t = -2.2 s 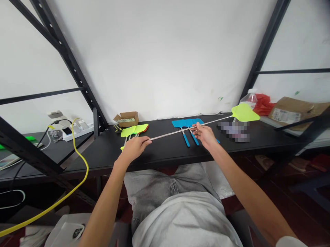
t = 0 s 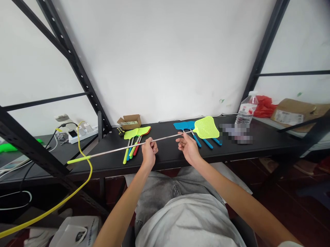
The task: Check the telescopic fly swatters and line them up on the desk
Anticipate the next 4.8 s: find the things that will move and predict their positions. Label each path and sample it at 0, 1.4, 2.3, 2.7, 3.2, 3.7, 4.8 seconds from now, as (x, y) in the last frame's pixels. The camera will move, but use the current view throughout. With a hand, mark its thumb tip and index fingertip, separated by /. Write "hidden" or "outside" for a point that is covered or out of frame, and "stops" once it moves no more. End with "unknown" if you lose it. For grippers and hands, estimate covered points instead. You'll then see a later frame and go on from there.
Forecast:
lime green telescopic fly swatter: (146, 143) (175, 142) (173, 141) (165, 143) (164, 143) (155, 146) (182, 131)
left hand: (153, 138)/(151, 147) (160, 138)/(160, 150) (145, 138)/(149, 146) (147, 138)/(149, 148) (153, 139)/(153, 150) (156, 139)/(155, 151) (151, 137)/(152, 148)
right hand: (185, 133)/(179, 134) (188, 133)/(182, 138) (192, 133)/(183, 137) (192, 132)/(183, 136) (204, 126)/(195, 131) (187, 136)/(177, 141) (232, 116)/(226, 114)

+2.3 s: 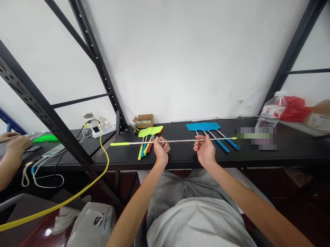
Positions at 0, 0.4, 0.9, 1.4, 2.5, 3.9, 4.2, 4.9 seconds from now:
lime green telescopic fly swatter: (187, 141) (178, 142) (178, 142) (169, 145) (197, 132) (202, 133) (202, 132) (197, 134)
left hand: (160, 136)/(162, 144) (162, 137)/(163, 146) (167, 137)/(167, 149) (170, 137)/(169, 149) (165, 136)/(166, 146) (166, 137)/(166, 148) (167, 137)/(166, 147) (169, 137)/(168, 148)
right hand: (207, 134)/(197, 138) (207, 133)/(197, 136) (221, 127)/(210, 133) (202, 136)/(191, 141) (253, 118)/(247, 116) (253, 116)/(253, 117) unknown

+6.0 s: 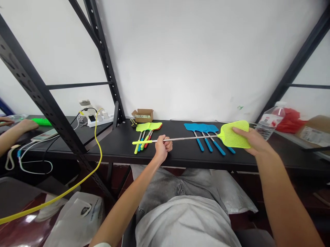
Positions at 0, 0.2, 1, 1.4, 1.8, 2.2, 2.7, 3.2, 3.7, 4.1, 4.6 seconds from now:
lime green telescopic fly swatter: (192, 138) (191, 138) (188, 139) (187, 138) (182, 139) (180, 140) (173, 142) (172, 143) (176, 137) (179, 138) (179, 134)
left hand: (167, 135)/(164, 145) (167, 136)/(164, 145) (166, 136)/(163, 145) (166, 136)/(163, 144) (169, 135)/(166, 145) (169, 135)/(166, 146) (174, 137)/(171, 149) (175, 138)/(173, 150) (167, 132)/(168, 144) (169, 132)/(166, 143) (170, 134)/(169, 141)
right hand: (233, 130)/(230, 127) (230, 131)/(228, 128) (226, 131)/(224, 129) (223, 131)/(220, 130) (215, 131)/(212, 131) (211, 133)/(209, 132) (194, 139)/(193, 135) (191, 138)/(189, 137) (196, 132)/(194, 132) (200, 132)/(198, 132) (207, 130)/(205, 128)

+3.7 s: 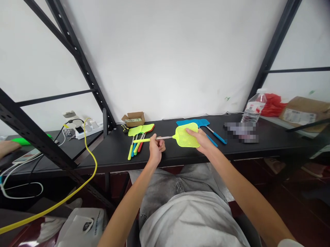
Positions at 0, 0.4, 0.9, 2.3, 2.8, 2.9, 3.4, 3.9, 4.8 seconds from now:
lime green telescopic fly swatter: (167, 138) (170, 138) (169, 134) (198, 129) (169, 130) (167, 129) (174, 131) (178, 133) (179, 133)
left hand: (157, 134)/(160, 146) (159, 134)/(158, 145) (160, 136)/(161, 142) (185, 151)/(181, 156) (182, 146)/(180, 155) (180, 144)/(181, 152) (176, 141)/(175, 150) (178, 142)/(179, 147) (183, 151)/(185, 148)
right hand: (186, 130)/(184, 130) (189, 129)/(188, 129) (196, 126)/(195, 125) (210, 119)/(209, 120) (176, 140)/(172, 140) (177, 140)/(172, 140) (177, 145)/(173, 145) (179, 142)/(179, 134) (182, 140)/(179, 136)

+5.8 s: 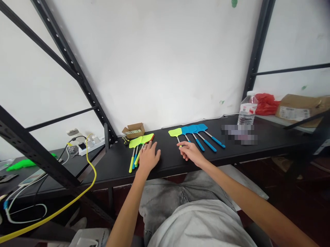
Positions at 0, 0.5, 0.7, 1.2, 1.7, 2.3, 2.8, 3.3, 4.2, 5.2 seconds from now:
lime green telescopic fly swatter: (141, 148) (143, 147) (145, 148) (146, 147) (161, 142) (175, 148) (178, 149) (180, 151) (180, 151) (184, 145)
left hand: (160, 151)/(157, 143) (144, 152)/(145, 152) (143, 153)/(146, 150) (144, 152)/(147, 148) (159, 145)/(161, 141) (176, 148)/(179, 153) (181, 150)/(182, 155) (182, 147)/(184, 154) (183, 150)/(185, 158) (183, 150)/(184, 159)
right hand: (180, 149)/(177, 146) (180, 149)/(177, 146) (180, 149)/(177, 146) (180, 149)/(177, 147) (180, 149)/(177, 146) (181, 142)/(179, 146) (179, 145)/(179, 148) (181, 142)/(182, 147) (181, 141)/(180, 147) (183, 139)/(181, 145)

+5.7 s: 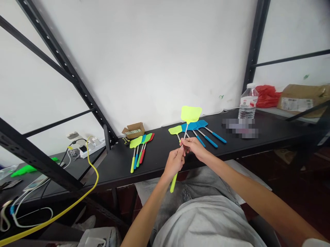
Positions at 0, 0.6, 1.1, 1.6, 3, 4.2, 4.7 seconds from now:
lime green telescopic fly swatter: (183, 144) (183, 153) (181, 152) (183, 150) (183, 145) (176, 131) (166, 128)
left hand: (184, 147)/(184, 156) (184, 157)/(189, 166) (183, 157)/(189, 166) (185, 158)/(192, 168) (189, 166)/(198, 174) (178, 149)/(179, 157) (147, 143)/(149, 142)
right hand: (180, 139)/(181, 147) (178, 139)/(179, 147) (172, 125)/(174, 132) (175, 116)/(174, 121) (176, 127)/(176, 131) (177, 106)/(177, 112) (187, 112)/(184, 114)

